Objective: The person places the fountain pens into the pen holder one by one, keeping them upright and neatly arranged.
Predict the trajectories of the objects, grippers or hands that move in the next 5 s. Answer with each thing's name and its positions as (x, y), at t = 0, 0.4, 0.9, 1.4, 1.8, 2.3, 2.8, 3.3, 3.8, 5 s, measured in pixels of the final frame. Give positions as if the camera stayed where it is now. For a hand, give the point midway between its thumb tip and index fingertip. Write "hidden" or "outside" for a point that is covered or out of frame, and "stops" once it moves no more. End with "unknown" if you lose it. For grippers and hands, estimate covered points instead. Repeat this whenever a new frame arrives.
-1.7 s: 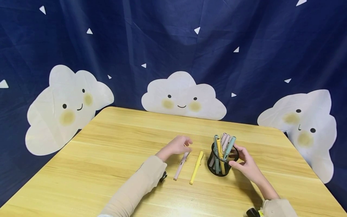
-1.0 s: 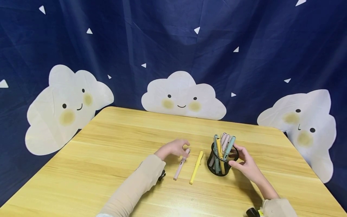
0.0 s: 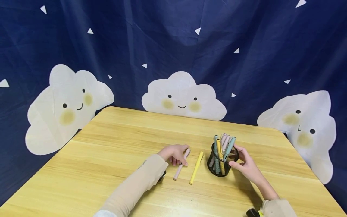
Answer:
pink fountain pen: (182, 165) (181, 164) (181, 163) (183, 159) (187, 156) (190, 153) (193, 150) (197, 148) (198, 147) (210, 140)
left hand: (188, 156) (188, 157) (187, 156) (190, 152) (193, 147) (196, 143) (198, 139) (199, 136) (201, 135) (209, 126)

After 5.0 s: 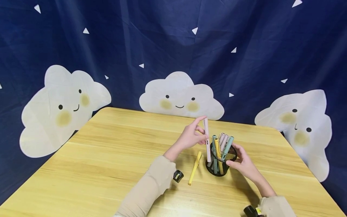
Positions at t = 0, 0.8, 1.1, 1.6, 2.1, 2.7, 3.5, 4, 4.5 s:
pink fountain pen: (208, 140) (214, 137) (215, 138) (218, 138) (222, 145) (222, 151) (222, 153) (220, 154) (219, 155)
left hand: (207, 126) (212, 122) (214, 122) (216, 123) (222, 130) (224, 137) (225, 142) (222, 141) (218, 138)

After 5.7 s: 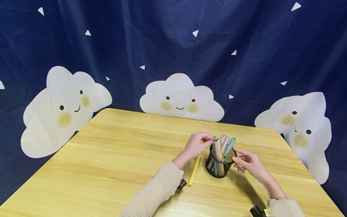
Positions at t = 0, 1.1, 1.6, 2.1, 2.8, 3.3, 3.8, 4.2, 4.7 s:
left hand: (212, 141) (209, 143) (206, 146) (205, 149) (202, 157) (201, 159) stops

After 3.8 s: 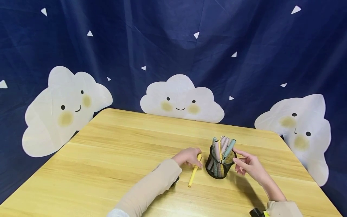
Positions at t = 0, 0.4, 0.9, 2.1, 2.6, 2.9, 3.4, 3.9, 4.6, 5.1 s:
yellow fountain pen: (195, 170) (194, 170) (193, 169) (195, 166) (195, 165) (197, 163) (198, 158) (199, 153) (202, 150) (204, 147)
left hand: (201, 162) (201, 163) (200, 162) (200, 155) (201, 153) (201, 150) (203, 145) (203, 140) (204, 136) (205, 132)

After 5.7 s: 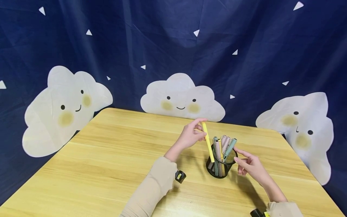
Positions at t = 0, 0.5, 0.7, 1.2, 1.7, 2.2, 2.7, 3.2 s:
yellow fountain pen: (209, 142) (212, 139) (213, 139) (216, 141) (220, 146) (222, 149) (222, 151) (222, 155)
left hand: (207, 127) (209, 123) (210, 123) (214, 126) (220, 131) (224, 135) (225, 137) (225, 141)

